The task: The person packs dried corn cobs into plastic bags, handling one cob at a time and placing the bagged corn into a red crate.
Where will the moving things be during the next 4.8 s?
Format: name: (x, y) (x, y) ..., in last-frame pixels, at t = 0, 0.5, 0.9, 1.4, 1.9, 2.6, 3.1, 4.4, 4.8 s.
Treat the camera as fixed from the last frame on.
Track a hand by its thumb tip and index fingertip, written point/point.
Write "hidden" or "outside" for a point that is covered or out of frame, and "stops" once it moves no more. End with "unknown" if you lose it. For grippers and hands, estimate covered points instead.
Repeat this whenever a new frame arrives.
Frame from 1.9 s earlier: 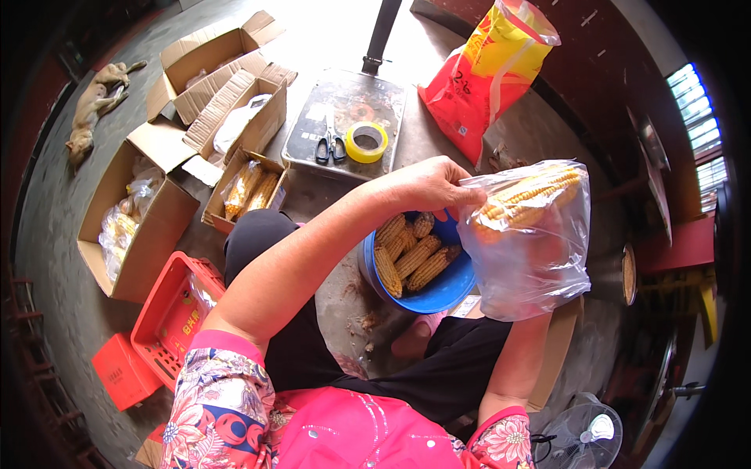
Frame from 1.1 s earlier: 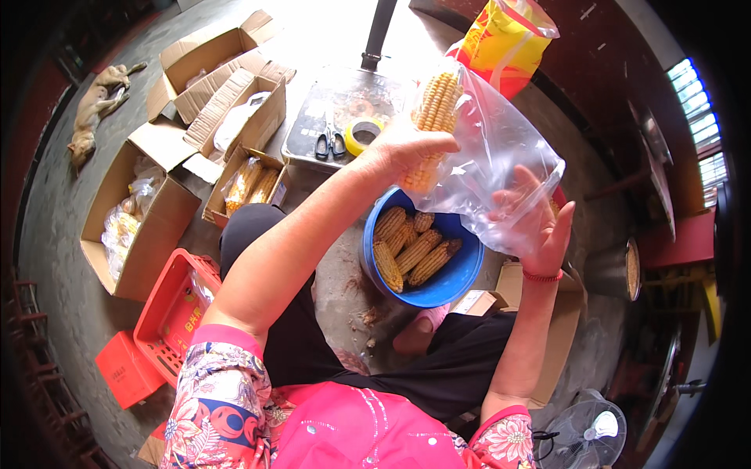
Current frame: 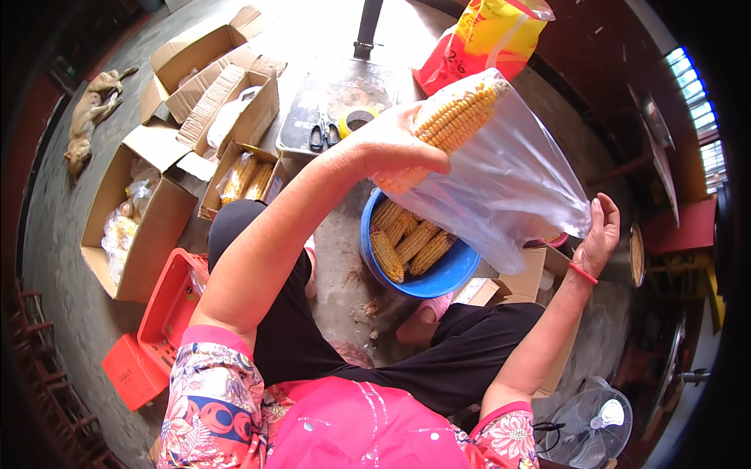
yellow dried corn cob: (444, 131) (476, 162) (488, 146) (423, 105) (176, 294) (200, 299) hidden hidden hidden
clear plastic bag: (493, 174) (475, 187) (521, 158) (446, 102) (180, 289) (198, 295) hidden hidden hidden
clear plastic bag: hidden hidden hidden hidden hidden hidden hidden (583, 294) (458, 199)
left hand: (451, 171)/(451, 129) (467, 203)/(483, 158) (491, 188)/(502, 151) (447, 143)/(451, 86) (184, 292)/(184, 285) (212, 294)/(207, 289) (193, 292)/(188, 287) (415, 142)/(425, 129) (452, 155)/(455, 148)
right hand: (598, 200)/(600, 191) (436, 247)/(438, 212) (545, 201)/(547, 179) (520, 177)/(512, 159) (487, 198)/(480, 191) (495, 209)/(488, 201) (563, 238)/(560, 226) (602, 297)/(595, 287) (513, 182)/(499, 181)

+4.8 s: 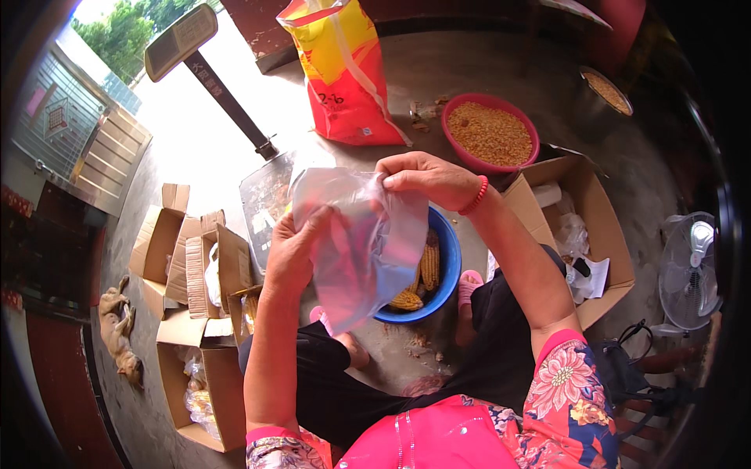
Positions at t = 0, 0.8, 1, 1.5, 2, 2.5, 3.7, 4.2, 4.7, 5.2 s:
clear plastic bag: (361, 240) (332, 256) (341, 275) (348, 283) (357, 278) (371, 268) (370, 257) (380, 263) (347, 217) (366, 272)
left hand: (329, 215)/(333, 203) (305, 207)/(323, 216) (331, 217)/(343, 236) (340, 242)/(351, 232) (362, 239)/(362, 244) (347, 230)/(358, 233) (346, 217)/(338, 214) (360, 225)/(359, 229) (273, 204)/(272, 202) (367, 219)/(361, 220)
right hand: (390, 187)/(382, 196) (391, 245)/(377, 185) (378, 237)/(372, 185) (392, 267)/(366, 218) (398, 214)/(386, 210) (424, 169)/(412, 168) (388, 252)/(412, 243) (389, 221)/(398, 238) (415, 224)/(421, 226) (376, 240)/(379, 231)

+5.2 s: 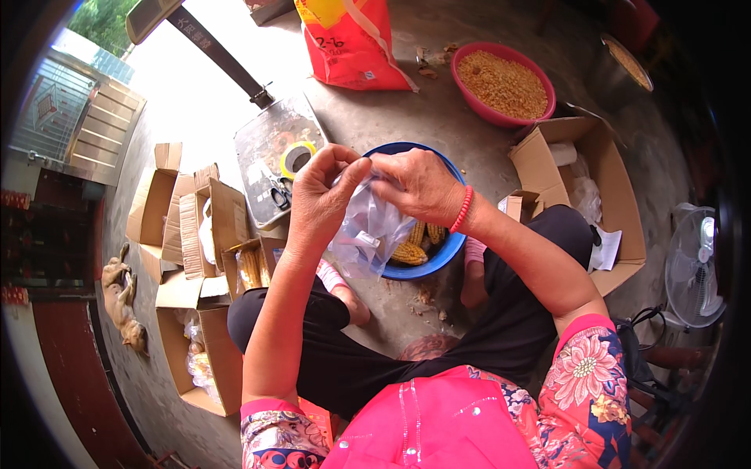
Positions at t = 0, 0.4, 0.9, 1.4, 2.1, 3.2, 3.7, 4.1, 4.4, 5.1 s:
yellow dried corn cob: (405, 252) (405, 252) (405, 252) (405, 252) (425, 216) (434, 126) (432, 134) (453, 120) (436, 139) (381, 212)
clear plastic bag: (366, 223) (368, 201) (348, 163) (339, 193) (335, 191) (431, 160) (435, 177) (451, 161) (452, 181) (423, 224)
left hand: (367, 162)/(362, 164) (315, 182)/(321, 167) (288, 156)/(286, 137) (297, 152)/(294, 138) (298, 150)/(293, 144) (421, 253)/(420, 248) (409, 213)/(400, 201) (427, 215)/(427, 182) (419, 235)/(417, 224) (402, 177)/(403, 152)
right hand: (378, 187)/(382, 177) (417, 155)/(414, 151) (399, 142)/(393, 118) (391, 243)/(385, 224) (415, 224)/(426, 211) (453, 117)/(435, 106) (443, 145)/(433, 128) (466, 133)/(455, 111) (457, 149)/(453, 119) (380, 196)/(389, 151)

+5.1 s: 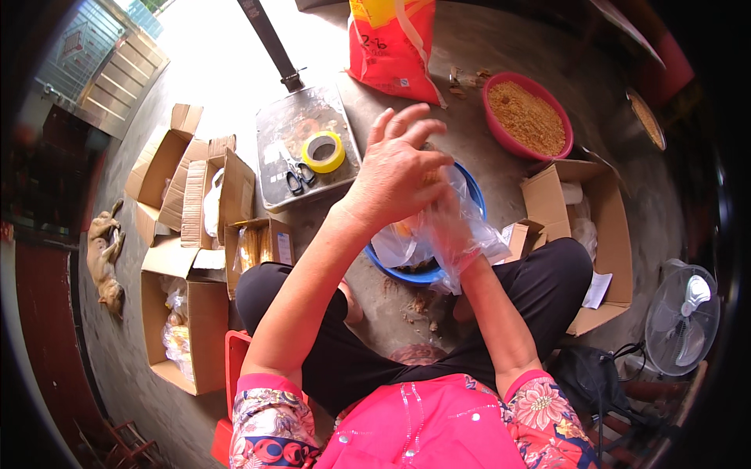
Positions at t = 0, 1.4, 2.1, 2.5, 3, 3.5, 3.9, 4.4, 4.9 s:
yellow dried corn cob: (413, 213) (419, 180) (353, 149) (371, 173) (394, 192) (365, 185) (391, 178) (433, 203) (230, 196)
clear plastic bag: (446, 232) (454, 208) (415, 134) (444, 152) (435, 205) (404, 210) (444, 169) (440, 184) (237, 193)
left hand: (441, 184)/(447, 162) (438, 206)/(434, 175) (361, 131)/(364, 120) (376, 147)/(380, 137) (408, 210)/(407, 176) (381, 196)/(381, 150) (403, 174)/(408, 146) (442, 201)/(454, 165) (218, 192)/(220, 163)
right hand: (412, 198)/(427, 158) (436, 185)/(436, 160) (457, 194)/(441, 161) (520, 159)/(514, 145) (522, 200)/(519, 107) (427, 261)/(416, 244) (501, 160)/(485, 135) (455, 165)/(465, 129) (451, 212)/(448, 193)

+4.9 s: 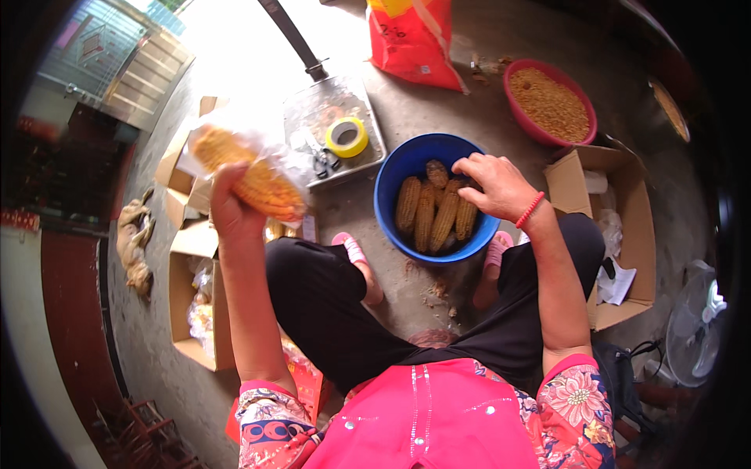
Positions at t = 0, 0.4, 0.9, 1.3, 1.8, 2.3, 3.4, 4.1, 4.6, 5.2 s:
yellow dried corn cob: (249, 174) (245, 348) hidden hidden hidden hidden hidden hidden hidden hidden
clear plastic bag: (256, 171) (245, 346) hidden hidden hidden hidden hidden hidden hidden hidden
clear plastic bag: hidden hidden hidden hidden hidden hidden (585, 268) (540, 140) (430, 155) (439, 110)
left hand: (238, 169)/(241, 145) (233, 341)/(236, 336) unknown
right hand: (465, 191)/(461, 173) (471, 218)/(462, 201) (474, 210)/(467, 195) (468, 217)/(462, 203) (606, 176)/(602, 168) (581, 282)/(589, 266) (593, 281)/(594, 280) (528, 111)/(500, 108) (478, 102)/(469, 114) (487, 100)/(476, 104)

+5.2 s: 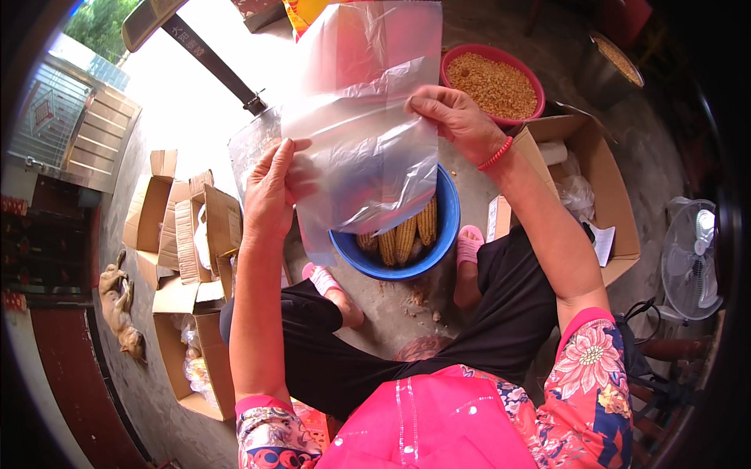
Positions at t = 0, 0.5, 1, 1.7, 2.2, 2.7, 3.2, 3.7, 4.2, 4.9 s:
clear plastic bag: (366, 129) (368, 158) (327, 191) (389, 217) (356, 212) (384, 216) (381, 212) (369, 214) (400, 208) (353, 167)
left hand: (288, 145)/(308, 143) (323, 163)/(327, 170) (288, 145)/(300, 141) (354, 201)/(359, 137) (330, 162)/(338, 170) (321, 195)/(339, 144) (344, 202)/(347, 156) (324, 165)/(327, 183) (350, 171)/(346, 183) (296, 153)/(301, 152)
right hand: (415, 105)/(405, 111) (417, 99)/(416, 87) (357, 195)/(346, 166) (377, 198)/(368, 214) (381, 229)/(374, 233) (378, 190)/(378, 213) (378, 183)/(375, 194) (386, 215)/(381, 221) (377, 200)/(402, 192) (386, 167)/(396, 167)

